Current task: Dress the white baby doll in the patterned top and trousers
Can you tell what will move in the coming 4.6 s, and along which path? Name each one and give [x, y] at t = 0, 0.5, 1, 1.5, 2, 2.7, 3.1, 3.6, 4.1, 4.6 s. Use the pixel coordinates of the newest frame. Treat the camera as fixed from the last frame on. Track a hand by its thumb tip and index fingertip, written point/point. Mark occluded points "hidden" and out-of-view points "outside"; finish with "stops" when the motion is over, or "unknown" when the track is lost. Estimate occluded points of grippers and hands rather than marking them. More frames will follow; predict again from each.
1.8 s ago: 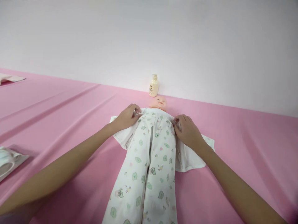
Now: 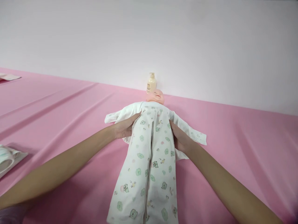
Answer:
white patterned baby top: [155, 118] [155, 121] [154, 121] [155, 126] [156, 124] [156, 128] [151, 125] [152, 125] [155, 130] [153, 131]
white patterned baby trousers: [149, 163] [148, 164] [148, 184] stops
left hand: [144, 113]/[148, 121] [141, 115]/[142, 122] [129, 115]/[129, 120] [121, 130]/[114, 133] [141, 128]/[136, 124] [152, 149]/[145, 137] [137, 141]/[136, 139] [139, 149]/[139, 142] [139, 149]/[141, 149] [155, 124]/[152, 124]
right hand: [162, 119]/[157, 123] [165, 120]/[162, 126] [182, 126]/[181, 133] [188, 150]/[200, 158] [169, 136]/[171, 130] [138, 113]/[142, 110] [145, 101]/[148, 104] [154, 143]/[162, 142] [164, 149]/[167, 155] [154, 130]/[161, 133]

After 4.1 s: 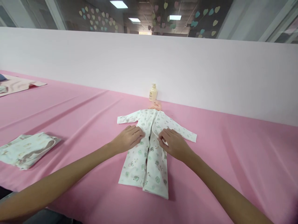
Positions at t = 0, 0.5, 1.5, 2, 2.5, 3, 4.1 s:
left hand: [142, 137]/[143, 138] [153, 121]/[151, 121] [154, 122]/[153, 124] [155, 122]/[149, 125] [153, 121]/[151, 125] [154, 123]/[153, 124] [156, 122]/[153, 124]
right hand: [159, 137]/[161, 142] [153, 126]/[158, 128] [156, 123]/[159, 126] [158, 124]/[156, 125] [153, 122]/[154, 123] [154, 125]/[153, 123] [155, 124]/[154, 125]

